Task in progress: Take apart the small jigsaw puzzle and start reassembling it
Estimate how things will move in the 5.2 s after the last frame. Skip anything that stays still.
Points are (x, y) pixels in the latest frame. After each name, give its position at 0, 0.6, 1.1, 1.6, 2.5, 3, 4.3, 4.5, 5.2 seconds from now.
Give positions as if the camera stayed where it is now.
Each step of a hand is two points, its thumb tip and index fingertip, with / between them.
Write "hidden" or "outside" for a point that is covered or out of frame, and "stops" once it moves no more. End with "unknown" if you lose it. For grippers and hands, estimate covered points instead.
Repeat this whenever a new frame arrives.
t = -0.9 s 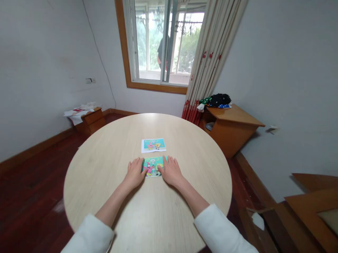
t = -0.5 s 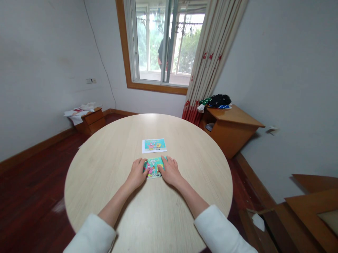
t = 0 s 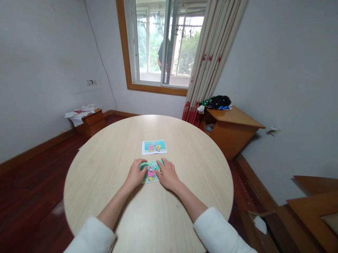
left hand: (146, 167)/(146, 162) (147, 163)/(144, 159) (137, 158)/(143, 158) (145, 161)/(149, 161) (150, 171)/(149, 163) (149, 168)/(146, 161) (150, 165)/(148, 163) (148, 163)/(146, 160) (147, 164)/(146, 162)
right hand: (156, 170)/(157, 161) (156, 169)/(158, 160) (156, 168)/(158, 159) (156, 167)/(159, 158) (158, 166)/(157, 156) (161, 162)/(162, 154) (158, 164)/(154, 162) (158, 164)/(155, 160) (159, 162)/(158, 162)

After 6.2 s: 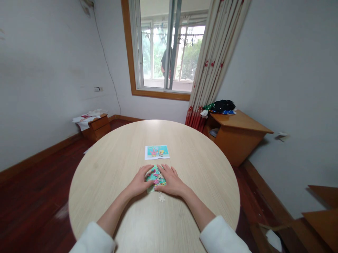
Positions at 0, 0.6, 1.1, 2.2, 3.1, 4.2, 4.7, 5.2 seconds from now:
left hand: (155, 181)/(155, 168) (153, 182)/(158, 171) (152, 171)/(154, 172) (154, 171)/(152, 173) (150, 169)/(148, 167) (157, 173)/(155, 172) (156, 172)/(154, 172) (155, 171)/(153, 169)
right hand: (155, 190)/(157, 166) (158, 176)/(156, 174) (159, 170)/(156, 171) (161, 167)/(161, 174) (164, 169)/(163, 167) (158, 172)/(159, 176) (156, 174)/(157, 175) (158, 175)/(156, 175)

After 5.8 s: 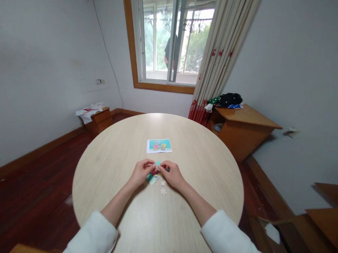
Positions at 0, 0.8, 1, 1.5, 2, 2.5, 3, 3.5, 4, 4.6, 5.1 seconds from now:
left hand: (158, 166)/(155, 165) (151, 162)/(151, 160) (152, 166)/(151, 160) (151, 176)/(151, 171) (153, 168)/(153, 168) (151, 162)/(152, 164) (155, 164)/(155, 168) (155, 162)/(151, 170) (156, 164)/(156, 167) (155, 162)/(155, 162) (157, 166)/(156, 166)
right hand: (159, 167)/(159, 170) (165, 160)/(167, 170) (159, 177)/(162, 163) (166, 171)/(164, 161) (166, 170)/(164, 152) (166, 163)/(163, 161) (161, 166)/(157, 166) (161, 163)/(158, 163) (161, 165)/(158, 164) (159, 166)/(158, 166) (157, 169)/(154, 167)

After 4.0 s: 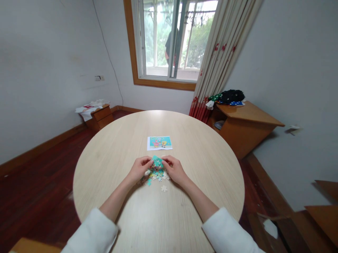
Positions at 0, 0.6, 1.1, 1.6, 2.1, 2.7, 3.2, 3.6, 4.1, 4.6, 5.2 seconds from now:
left hand: (157, 161)/(156, 164) (155, 160)/(155, 159) (158, 163)/(156, 163) (156, 163)/(154, 165) (153, 159)/(147, 166) (156, 178)/(156, 163) (153, 168)/(155, 168) (150, 161)/(151, 162) (151, 161)/(151, 165) (157, 167)/(157, 168) (157, 166)/(154, 171)
right hand: (162, 162)/(158, 162) (159, 163)/(158, 163) (157, 166)/(155, 164) (157, 166)/(159, 167) (161, 160)/(158, 161) (160, 170)/(160, 168) (164, 161)/(162, 163) (166, 161)/(164, 162) (165, 176)/(166, 171) (161, 167)/(158, 166) (159, 166)/(159, 167)

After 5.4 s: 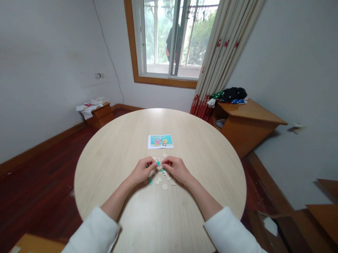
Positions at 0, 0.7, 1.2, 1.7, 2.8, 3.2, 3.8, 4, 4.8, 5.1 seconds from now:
left hand: (158, 163)/(154, 169) (154, 160)/(147, 166) (152, 160)/(152, 161) (150, 175)/(152, 161) (147, 158)/(150, 157) (154, 170)/(157, 161) (154, 166)/(155, 168) (151, 162)/(151, 165) (149, 159)/(150, 157) (152, 162)/(153, 161)
right hand: (162, 165)/(161, 165) (165, 172)/(166, 170) (169, 160)/(162, 158) (158, 184)/(157, 159) (163, 162)/(160, 162) (160, 170)/(158, 155) (161, 168)/(158, 167) (164, 163)/(162, 164) (164, 169)/(164, 165) (165, 169)/(165, 168)

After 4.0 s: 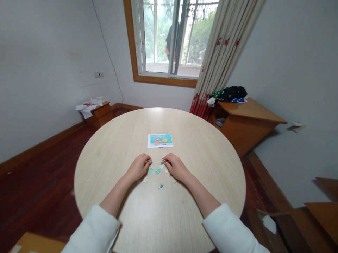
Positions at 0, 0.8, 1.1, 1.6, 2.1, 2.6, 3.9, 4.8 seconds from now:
left hand: (151, 161)/(151, 164) (149, 158)/(150, 156) (152, 161)/(153, 160) (149, 157)/(150, 159) (158, 166)/(157, 168) (154, 161)/(148, 167) (162, 171)/(162, 168) (165, 188)/(165, 159)
right hand: (164, 162)/(162, 163) (164, 168)/(164, 164) (164, 168)/(165, 166) (164, 168)/(164, 165) (161, 168)/(161, 168) (162, 162)/(162, 162) (163, 167)/(161, 168) (159, 178)/(159, 161)

